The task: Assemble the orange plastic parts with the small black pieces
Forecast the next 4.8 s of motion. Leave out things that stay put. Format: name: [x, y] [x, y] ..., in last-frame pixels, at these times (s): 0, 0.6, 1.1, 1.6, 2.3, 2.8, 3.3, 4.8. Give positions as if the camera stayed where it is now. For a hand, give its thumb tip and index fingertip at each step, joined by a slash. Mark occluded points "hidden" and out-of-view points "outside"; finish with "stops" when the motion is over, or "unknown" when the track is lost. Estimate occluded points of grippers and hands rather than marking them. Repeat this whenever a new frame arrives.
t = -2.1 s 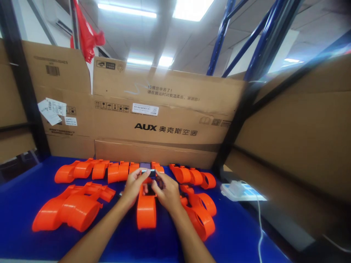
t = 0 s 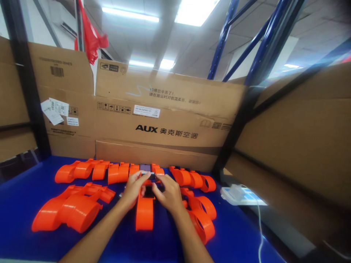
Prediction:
orange plastic part with ring: [145, 210] [138, 207] [137, 204] [136, 201] [148, 205] [130, 190] [138, 198] hidden
right hand: [155, 183]/[153, 175] [166, 175]/[162, 180] [160, 186]/[158, 188] [158, 179]/[156, 176] [157, 176]/[156, 170] [165, 184]/[166, 186] [164, 177]/[162, 179] [168, 172]/[166, 173]

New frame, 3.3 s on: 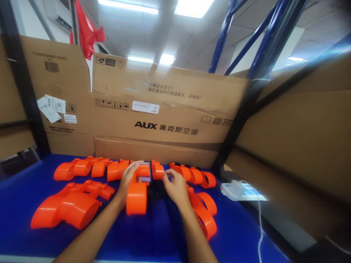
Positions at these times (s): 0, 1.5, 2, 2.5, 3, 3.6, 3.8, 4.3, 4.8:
orange plastic part with ring: [137, 194] hidden [122, 184] [125, 186] [142, 180] [171, 176] [169, 173] stops
right hand: [164, 174]/[162, 175] [167, 168]/[166, 169] [153, 178]/[152, 180] [143, 175]/[141, 174] [142, 184]/[142, 173] [166, 169]/[172, 169] [168, 164]/[173, 165] [179, 168]/[183, 165] [184, 166]/[185, 165]

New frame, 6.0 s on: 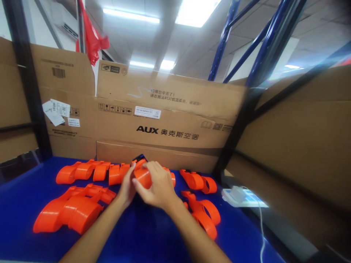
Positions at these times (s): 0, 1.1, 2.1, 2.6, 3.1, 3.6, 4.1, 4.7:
orange plastic part with ring: [143, 176] [147, 203] [147, 202] [133, 191] [128, 187] [140, 197] [147, 205] [145, 208]
left hand: [136, 164]/[142, 164] [148, 172]/[149, 172] [148, 172]/[148, 167] [133, 164]/[142, 171] [124, 159]/[122, 171] [141, 166]/[141, 165] [149, 173]/[150, 173] [149, 173]/[149, 176]
right hand: [138, 179]/[143, 169] [156, 181]/[156, 184] [157, 181]/[156, 185] [158, 184]/[155, 179] [136, 196]/[134, 191] [152, 176]/[151, 167] [155, 179]/[155, 169] [154, 181]/[150, 173]

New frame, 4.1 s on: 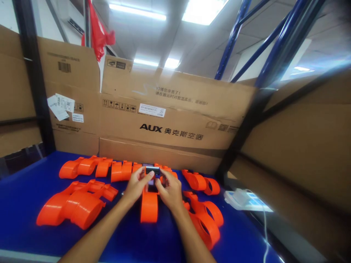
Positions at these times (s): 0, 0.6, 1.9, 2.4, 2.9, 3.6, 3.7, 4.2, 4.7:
orange plastic part with ring: [150, 203] [147, 206] [148, 204] [146, 204] [147, 209] [130, 193] [128, 189] [128, 188] [138, 199]
left hand: [152, 172]/[153, 172] [153, 172]/[153, 174] [152, 173]/[152, 172] [152, 173]/[151, 172] [152, 173]/[152, 175] [135, 161]/[141, 169] [133, 160]/[139, 168] [132, 158]/[138, 165] [144, 166]/[144, 168]
right hand: [158, 178]/[158, 168] [157, 180]/[153, 172] [157, 182]/[154, 168] [157, 182]/[154, 168] [157, 181]/[155, 176] [164, 175]/[162, 177] [161, 178]/[159, 178] [149, 185]/[145, 183] [158, 174]/[156, 168]

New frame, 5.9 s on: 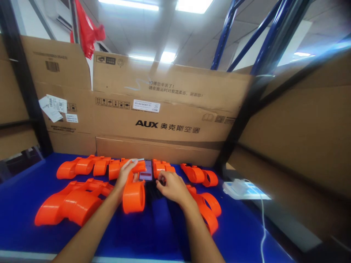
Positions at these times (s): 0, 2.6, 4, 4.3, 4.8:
orange plastic part with ring: [134, 194] [123, 185] [182, 174] stops
orange plastic part with ring: [207, 218] [207, 218] [207, 218] [200, 217] [194, 210]
left hand: [138, 160]/[139, 165] [125, 157]/[131, 155] [138, 161]/[139, 160] [138, 162]/[139, 160] [142, 165]/[144, 164]
right hand: [160, 182]/[160, 182] [149, 169]/[146, 166] [183, 165]/[188, 168] [185, 198]/[194, 193] [185, 191]/[191, 190]

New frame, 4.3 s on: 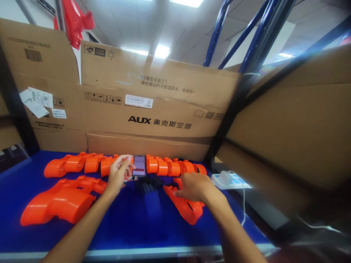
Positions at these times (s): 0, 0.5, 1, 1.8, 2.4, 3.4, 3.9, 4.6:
orange plastic part with ring: [187, 206] [183, 200] [139, 177] [137, 189] [140, 188] hidden hidden [123, 182]
left hand: [131, 157]/[132, 156] [135, 160]/[137, 159] [136, 160]/[139, 164] [141, 164]/[140, 158] [141, 163]/[141, 157] unknown
right hand: [176, 190]/[184, 186] [176, 183]/[182, 182] [140, 167]/[146, 168] [147, 168]/[146, 173] [149, 168]/[147, 171] [138, 178]/[139, 178] [138, 176]/[133, 178] [142, 174]/[143, 175]

